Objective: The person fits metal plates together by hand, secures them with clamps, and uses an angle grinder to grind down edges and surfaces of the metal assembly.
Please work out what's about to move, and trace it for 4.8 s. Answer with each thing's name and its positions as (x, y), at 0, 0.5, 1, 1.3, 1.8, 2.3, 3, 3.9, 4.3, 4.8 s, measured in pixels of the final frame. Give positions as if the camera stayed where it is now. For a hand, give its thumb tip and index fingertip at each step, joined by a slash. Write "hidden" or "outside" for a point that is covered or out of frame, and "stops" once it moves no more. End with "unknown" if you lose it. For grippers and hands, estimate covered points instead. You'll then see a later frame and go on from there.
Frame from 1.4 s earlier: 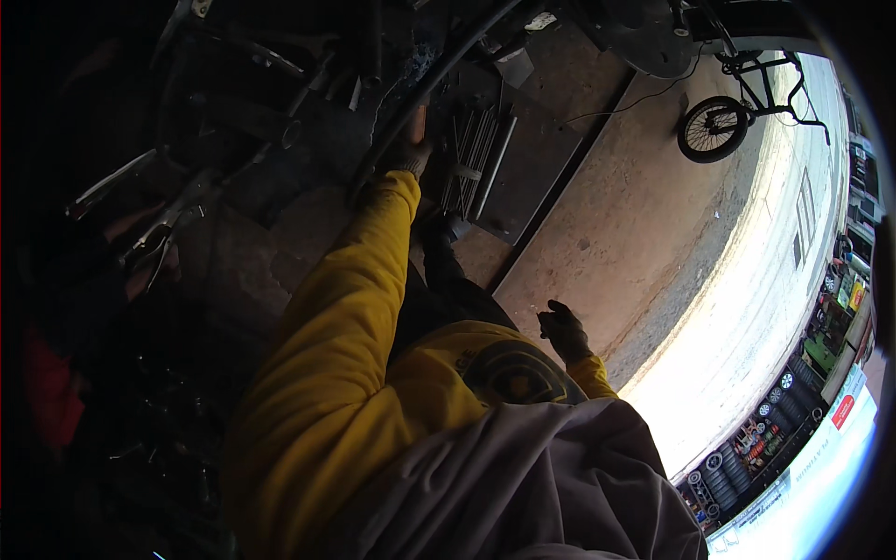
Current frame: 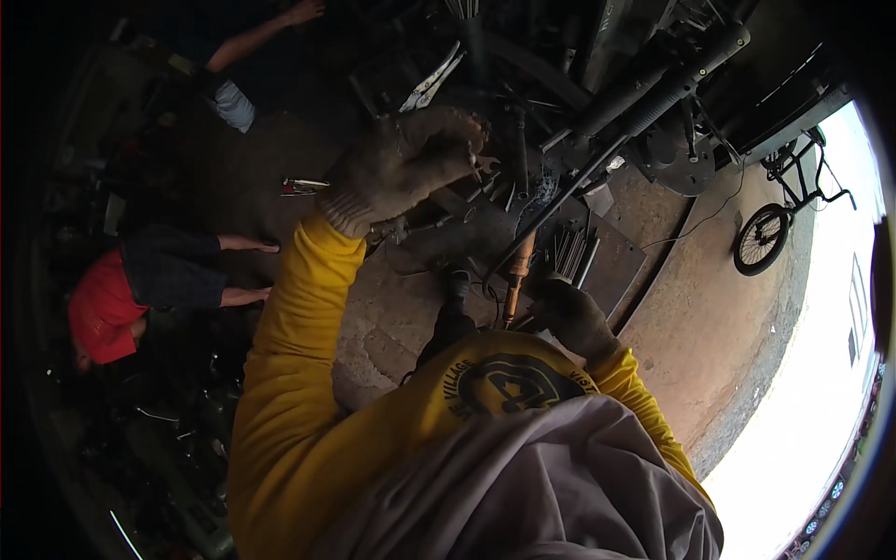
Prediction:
left hand: (464, 167)/(473, 137) (489, 57)/(481, 51) (489, 55)/(479, 54) (487, 58)/(477, 56) (489, 56)/(483, 39) (401, 124)/(409, 106) (425, 122)/(430, 118) (417, 124)/(422, 115) (416, 124)/(424, 115) (382, 124)/(386, 109)
right hand: (533, 312)/(528, 292) (475, 87)/(486, 70) (461, 97)/(464, 84) (470, 97)/(472, 84) (482, 76)/(497, 67) (525, 44)/(547, 53) (492, 103)/(506, 91) (466, 165)/(469, 145) (462, 160)/(465, 148) (468, 161)/(476, 158)

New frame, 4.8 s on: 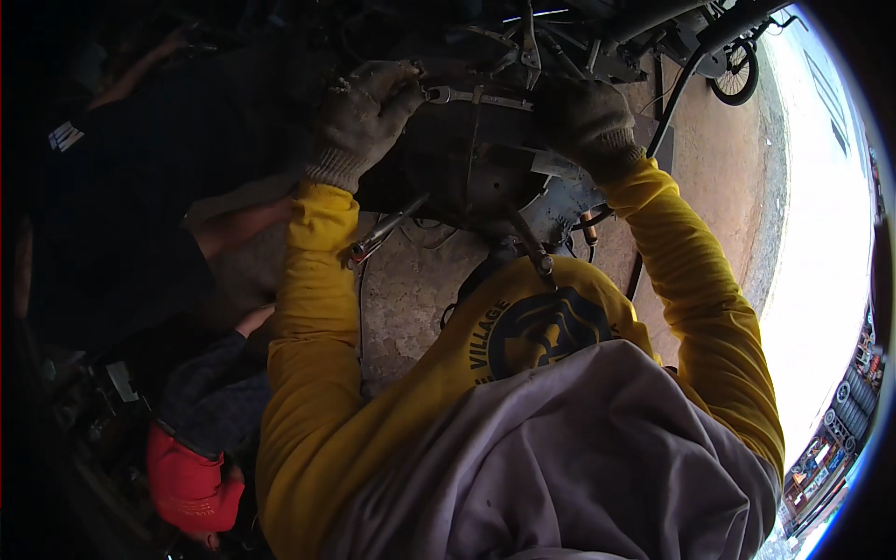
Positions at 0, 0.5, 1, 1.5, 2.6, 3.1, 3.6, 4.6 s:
left hand: (421, 96)/(416, 76) (327, 229)/(318, 217) (416, 301)/(415, 293) (375, 265)/(373, 258) (506, 84)/(524, 68) (510, 84)/(521, 74) (515, 91)/(521, 80) (505, 103)/(511, 71)
right hand: (540, 105)/(542, 98) (536, 107)/(531, 93) (527, 98)/(521, 87) (544, 105)/(537, 89) (553, 103)/(548, 92) (544, 91)/(529, 87) (605, 114)/(605, 93) (609, 194)/(608, 178)

